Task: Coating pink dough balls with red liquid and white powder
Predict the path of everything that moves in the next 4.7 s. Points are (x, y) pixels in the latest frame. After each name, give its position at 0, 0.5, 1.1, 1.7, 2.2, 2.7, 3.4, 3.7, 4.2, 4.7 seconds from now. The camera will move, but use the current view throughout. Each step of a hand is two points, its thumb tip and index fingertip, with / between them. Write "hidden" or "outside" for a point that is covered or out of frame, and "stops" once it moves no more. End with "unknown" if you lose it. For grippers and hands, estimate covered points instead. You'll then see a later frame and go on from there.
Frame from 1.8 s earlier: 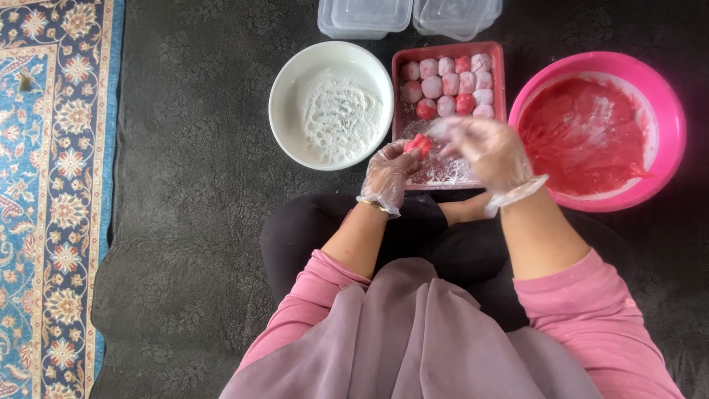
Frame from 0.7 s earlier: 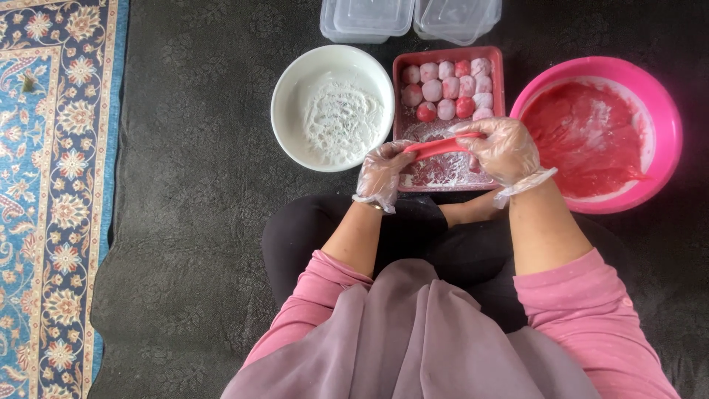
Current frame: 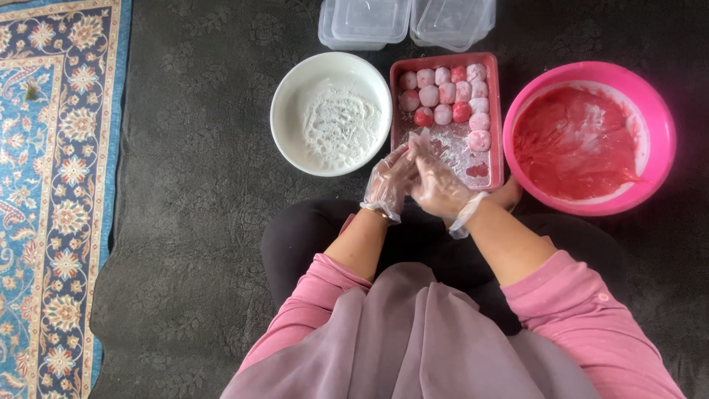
small piece of pink dough: (425, 154) (421, 165) (428, 154) (434, 148) (413, 151) (418, 166) (437, 152) (432, 154) (423, 157) (415, 164)
left hand: (416, 154)/(414, 144) (425, 165)/(426, 159) (414, 159)/(412, 151) (409, 155)/(408, 147) (415, 162)/(415, 149) (432, 170)/(425, 165) (419, 154)/(414, 151) (416, 150)/(422, 151) (425, 162)/(421, 148) (429, 169)/(423, 164)
right hand: (409, 176)/(403, 143) (404, 175)/(407, 153) (442, 155)/(436, 143) (461, 146)/(452, 140) (433, 164)/(414, 136) (418, 161)/(413, 157) (450, 144)/(450, 127) (420, 153)/(425, 140) (434, 148)/(433, 127) (416, 164)/(406, 155)

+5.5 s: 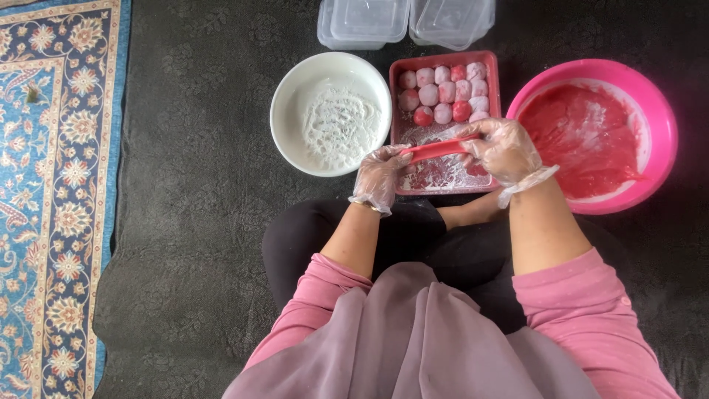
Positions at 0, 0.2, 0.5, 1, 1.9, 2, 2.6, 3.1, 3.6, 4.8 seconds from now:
small piece of pink dough: (435, 150) (439, 150) (431, 155) (418, 164) (435, 150) (442, 148) (420, 158) (427, 163) (434, 153) (429, 161)
left hand: (410, 153)/(407, 148) (417, 151)/(415, 148) (418, 150)/(421, 148) (429, 161)/(423, 157) (416, 152)/(411, 152) (425, 157)/(418, 153) (423, 161)/(420, 156) (425, 164)/(423, 162) (411, 157)/(409, 155) (423, 167)/(426, 155)
right hand: (463, 145)/(457, 134) (460, 145)/(453, 137) (416, 172)/(406, 140) (416, 180)/(406, 145) (457, 148)/(452, 135) (457, 143)/(452, 129) (430, 152)/(429, 131) (423, 166)/(414, 155) (451, 151)/(452, 138) (426, 164)/(426, 163)

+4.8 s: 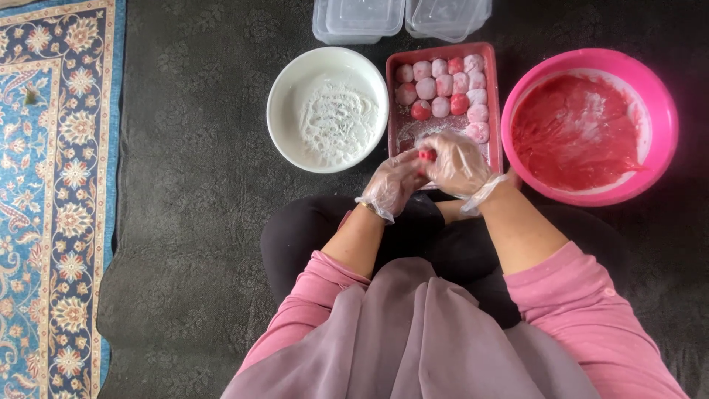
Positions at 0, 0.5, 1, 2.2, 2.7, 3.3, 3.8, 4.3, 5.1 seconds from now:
small piece of pink dough: (427, 155) (421, 156) (420, 157) (413, 148) (424, 154) (429, 155) (434, 140) (404, 148) (422, 156)
left hand: (421, 161)/(423, 150) (416, 149)/(416, 147) (416, 158)/(414, 153) (412, 152)/(418, 141) (421, 153)/(424, 146) (419, 156)/(417, 154) (416, 149)/(413, 146) (409, 149)/(407, 143) (419, 158)/(418, 154)
right hand: (422, 159)/(423, 158) (413, 163)/(410, 145) (426, 160)/(420, 151) (421, 169)/(410, 158) (412, 156)/(404, 133) (438, 155)/(434, 143) (447, 128)/(448, 120) (409, 167)/(403, 145) (431, 156)/(419, 142)

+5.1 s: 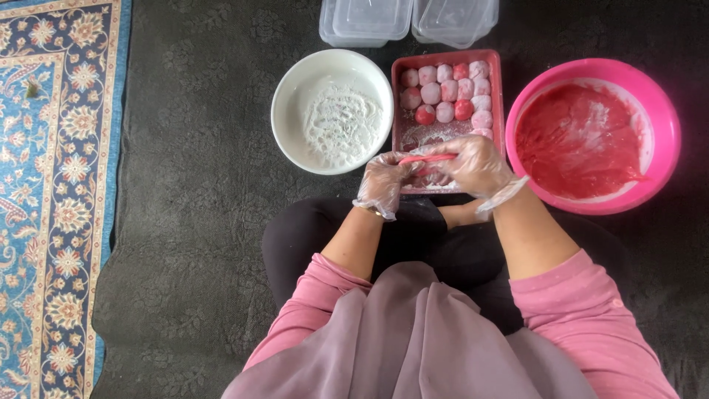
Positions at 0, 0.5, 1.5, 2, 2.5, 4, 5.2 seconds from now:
small piece of pink dough: (428, 158) (432, 143) (356, 124) (354, 132) hidden hidden hidden
left hand: (425, 160)/(423, 156) (409, 149)/(406, 143) (365, 129)/(365, 119) (360, 131)/(360, 130) (366, 151)/(354, 146) (353, 130)/(351, 132) (420, 134)/(425, 139)
right hand: (437, 159)/(425, 145) (456, 143)/(450, 126) (610, 158)/(529, 106) (493, 133)/(490, 114) (475, 150)/(471, 138) (426, 133)/(422, 122) (421, 133)/(420, 128)

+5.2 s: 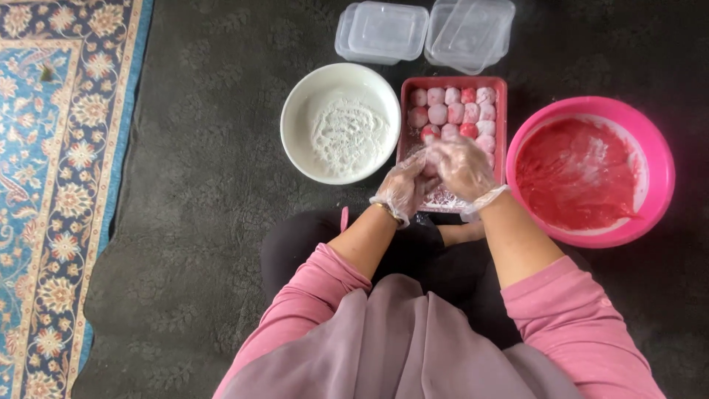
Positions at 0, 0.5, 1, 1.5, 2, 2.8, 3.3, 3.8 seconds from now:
left hand: (426, 155)/(430, 160) (376, 134)/(424, 132) (375, 150)/(429, 138) (432, 160)/(440, 166) (406, 144)/(436, 147) (414, 151)/(448, 159) (415, 149)/(436, 153) (403, 148)/(437, 142)
right hand: (427, 153)/(427, 148) (405, 183)/(405, 151) (399, 212)/(398, 163) (426, 181)/(428, 148) (425, 179)/(422, 164) (431, 192)/(424, 162) (430, 191)/(423, 161) (404, 201)/(404, 149)

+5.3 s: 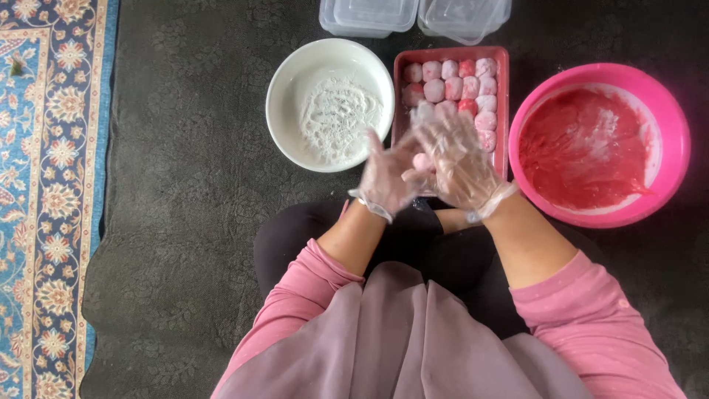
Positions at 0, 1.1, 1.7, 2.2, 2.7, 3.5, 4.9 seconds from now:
small piece of pink dough: (423, 163) hidden (418, 159) (419, 163) (414, 117) stops
left hand: (361, 130)/(424, 121) (352, 128)/(417, 112) (415, 142)/(420, 138) (424, 161)/(420, 146) (394, 137)/(396, 132) (403, 166)/(424, 127) (397, 144)/(401, 137)
right hand: (405, 178)/(409, 129) (385, 205)/(385, 165) (408, 166)/(410, 138) (540, 93)/(538, 77) (508, 118)/(512, 109) (589, 118)/(589, 107) (542, 150)/(546, 152)

